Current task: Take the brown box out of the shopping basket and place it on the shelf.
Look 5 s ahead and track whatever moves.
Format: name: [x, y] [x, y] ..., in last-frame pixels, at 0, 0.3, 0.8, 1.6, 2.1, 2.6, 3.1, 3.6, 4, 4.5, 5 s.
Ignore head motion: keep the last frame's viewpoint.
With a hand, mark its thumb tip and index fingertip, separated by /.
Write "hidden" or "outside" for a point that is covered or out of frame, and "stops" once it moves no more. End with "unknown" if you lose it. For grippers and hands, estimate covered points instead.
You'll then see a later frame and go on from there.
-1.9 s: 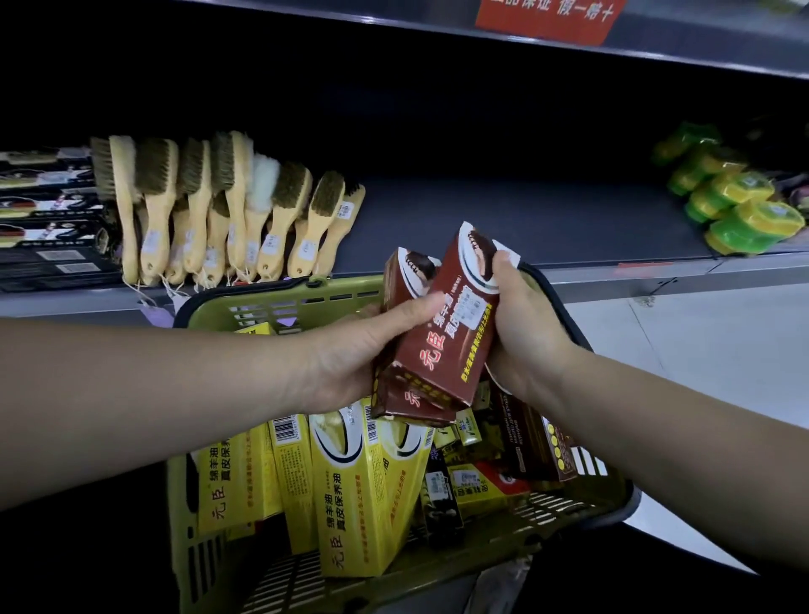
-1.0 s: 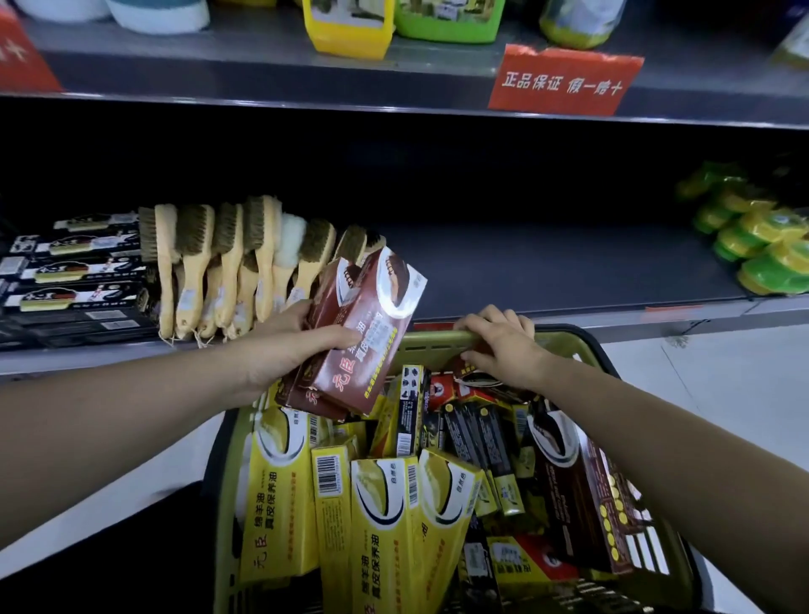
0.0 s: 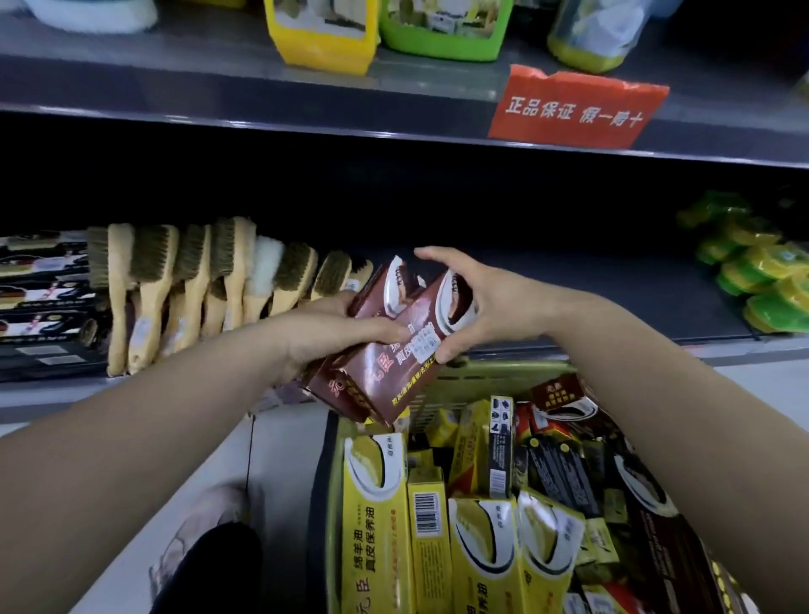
brown shoe polish box: [411, 348] [437, 281] [406, 334] stops
brown shoe polish box: [367, 323] [290, 300] [319, 297] [420, 268] [398, 309] [406, 307] stops
brown shoe polish box: [565, 400] [565, 400] [565, 400] [565, 400] [565, 400] [565, 400] [582, 404] [529, 421] [535, 437] [518, 455] [511, 459]
brown shoe polish box: [664, 532] [664, 532] [664, 532] [664, 532] [664, 532] [664, 532] [664, 532] [657, 490] [666, 503] [571, 431] [538, 441]
left hand: [413, 341]/[393, 313] [302, 271]/[303, 293] [321, 274]/[314, 272] [366, 305]/[343, 232] [369, 354]/[363, 288] [463, 380]/[473, 349] [540, 437]/[541, 423] [540, 417]/[540, 411] [539, 434]/[540, 414] [536, 386]/[561, 432] [574, 430]/[559, 447]
right hand: [433, 361]/[409, 255] [457, 276]/[466, 246] [432, 346]/[422, 309] [432, 275]/[433, 232] [405, 352]/[393, 291] [519, 351]/[514, 321] [577, 415]/[586, 376] [619, 492]/[636, 429] [648, 505]/[683, 443] [591, 468]/[606, 433] [581, 473]/[566, 416]

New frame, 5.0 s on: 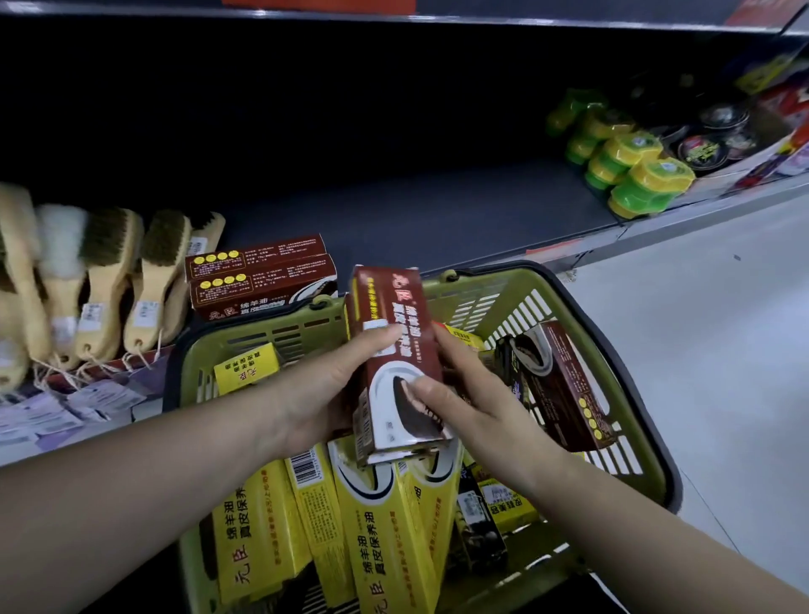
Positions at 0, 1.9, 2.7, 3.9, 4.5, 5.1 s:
brown shoe polish box: [363, 386] [80, 379] [105, 367] [109, 318] [134, 277] [167, 255]
brown shoe polish box: [394, 361] [33, 273] [86, 268] [128, 242] [254, 208] [257, 211]
brown shoe polish box: [568, 385] [226, 189] [237, 227] [264, 237] stops
left hand: [412, 339]/[420, 362] [26, 236]/[104, 288] [79, 234]/[141, 279] [112, 204]/[168, 249] [115, 249]/[139, 266] [171, 226]/[170, 221]
right hand: [421, 379]/[408, 328] [253, 200]/[237, 158] [246, 233]/[235, 203] [120, 233]/[130, 240] [271, 212]/[246, 187] [184, 204]/[166, 109]

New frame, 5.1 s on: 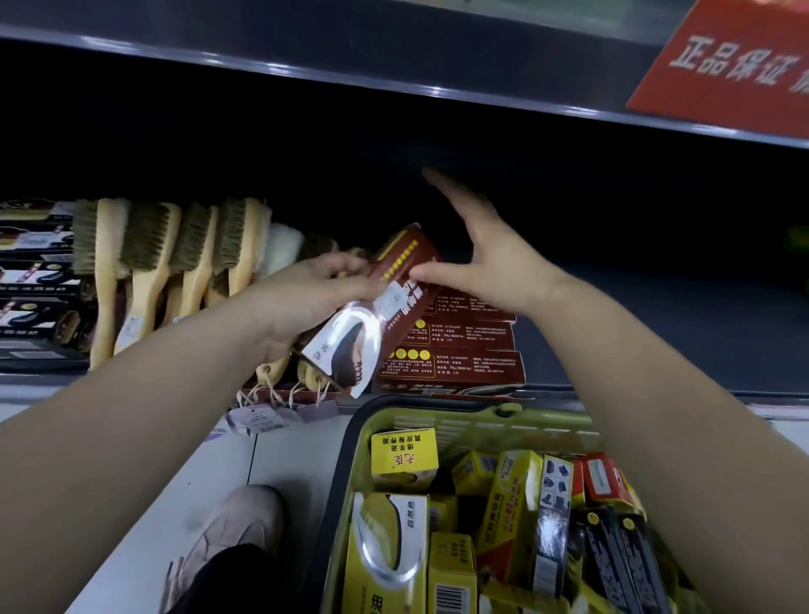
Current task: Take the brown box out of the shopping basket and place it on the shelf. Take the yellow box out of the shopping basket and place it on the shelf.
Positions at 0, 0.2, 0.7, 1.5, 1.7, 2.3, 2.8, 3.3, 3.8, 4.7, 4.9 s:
brown shoe polish box: [372, 310] [410, 306] [485, 245] [483, 216] [457, 249] stops
yellow shoe polish box: outside outside outside outside outside outside outside outside outside [539, 517] [550, 426]
yellow shoe polish box: [523, 613] [523, 613] [523, 613] [523, 613] [523, 613] [523, 613] [523, 613] [523, 613] [523, 613] outside outside
left hand: [389, 285]/[382, 273] [428, 282]/[417, 255] [406, 276]/[370, 202] [409, 307]/[396, 277] [415, 322]/[404, 285] [423, 323]/[412, 275] [435, 332]/[429, 282] [537, 612]/[570, 602] [637, 613]/[623, 563] [561, 463]/[548, 421] [534, 398]/[536, 389]
right hand: [409, 267]/[424, 168] [437, 289]/[421, 244] [514, 234]/[516, 210] [488, 229]/[495, 181] [467, 259]/[453, 230] [476, 277]/[500, 245] [504, 289]/[526, 257] [612, 613]/[612, 569] [757, 567]/[758, 513] outside outside/[691, 570]

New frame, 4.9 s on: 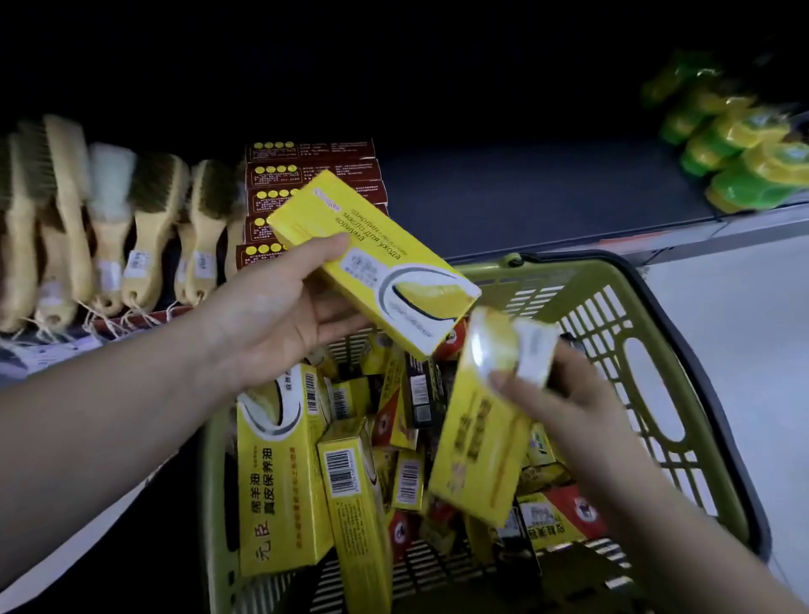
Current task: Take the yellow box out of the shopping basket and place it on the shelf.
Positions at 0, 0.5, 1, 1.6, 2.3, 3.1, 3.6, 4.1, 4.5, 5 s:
yellow shoe polish box: [374, 263] [356, 339] [308, 297] [269, 274] [311, 307] hidden hidden [275, 189] [336, 156] [337, 202]
yellow shoe polish box: [493, 415] [428, 362] [365, 300] [341, 289] [370, 319] hidden hidden [329, 203] [385, 177] [455, 182]
yellow shoe polish box: [356, 513] [356, 513] [356, 513] [372, 518] [448, 357] [444, 146] [460, 230] [454, 245] [448, 232] [448, 232]
left hand: [357, 242]/[371, 241] [372, 290]/[392, 303] [376, 292]/[364, 265] [346, 277]/[314, 226] [366, 289]/[336, 253] unknown
right hand: [491, 382]/[498, 347] [454, 387]/[403, 374] [418, 418]/[408, 348] [391, 507]/[364, 434] [466, 269]/[433, 279] [482, 105]/[487, 102] [499, 240]/[476, 205] [502, 247]/[472, 213] [391, 154]/[384, 178] [466, 171]/[453, 137]

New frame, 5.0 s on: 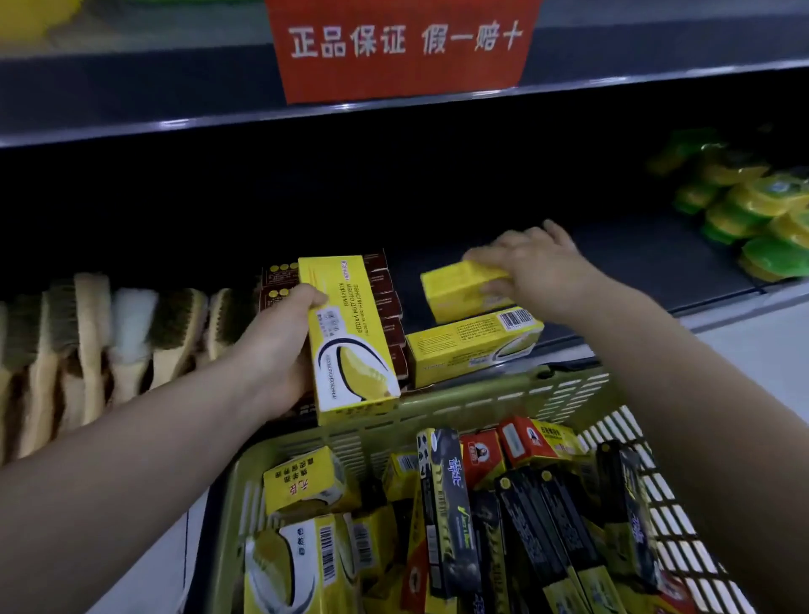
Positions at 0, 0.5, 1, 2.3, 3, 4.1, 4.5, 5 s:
yellow shoe polish box: [349, 335] [381, 322] [456, 245] [452, 291] stops
yellow shoe polish box: [470, 289] [465, 324] [456, 318] stops
yellow shoe polish box: [301, 570] [301, 570] [301, 570] outside [319, 549] [251, 508] [350, 523] [381, 469]
yellow shoe polish box: hidden hidden hidden hidden outside [357, 563] [418, 543] [486, 433]
left hand: [326, 293]/[344, 306] [362, 286]/[373, 291] [370, 365]/[384, 321] [323, 496]/[342, 494] [327, 473]/[335, 430] [235, 445]/[219, 489] [391, 460]/[400, 413] [359, 393]/[375, 394]
right hand: [480, 279]/[464, 245] [447, 346]/[442, 293] [474, 244]/[462, 199] outside/[330, 523] [326, 561]/[338, 463] [406, 490]/[355, 491] [380, 476]/[401, 398] [505, 348]/[492, 331]

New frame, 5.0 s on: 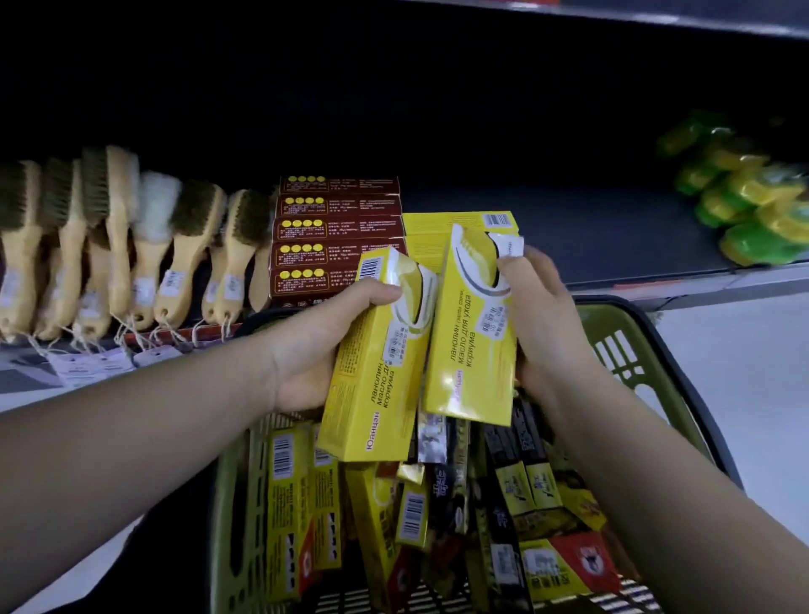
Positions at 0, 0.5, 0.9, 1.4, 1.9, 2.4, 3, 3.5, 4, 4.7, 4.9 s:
yellow shoe polish box: [378, 354] [364, 228] [340, 216] [363, 206] [442, 188] stops
yellow shoe polish box: [474, 325] [511, 174] [459, 187] [445, 199] [448, 201] stops
yellow shoe polish box: [309, 370] [309, 370] [309, 370] [309, 370] [309, 370] [309, 370] [309, 370] [309, 370] [296, 397] [424, 375] [422, 374]
left hand: [366, 288]/[378, 298] [399, 193]/[392, 214] [355, 191]/[360, 205] [377, 193]/[380, 197] [393, 208]/[373, 171] [393, 272]/[389, 218] [348, 364]/[358, 349] [292, 363]/[318, 346] [293, 353]/[316, 332] [339, 301]/[357, 327] [385, 333]/[392, 318]
right hand: [500, 262]/[491, 249] [555, 158]/[563, 152] [500, 200]/[484, 168] [457, 217]/[454, 151] [444, 178]/[448, 154] [459, 190]/[453, 166] [376, 357]/[358, 338] [306, 473]/[300, 405] [331, 422]/[312, 381] [464, 424]/[465, 393] [448, 445]/[440, 409]

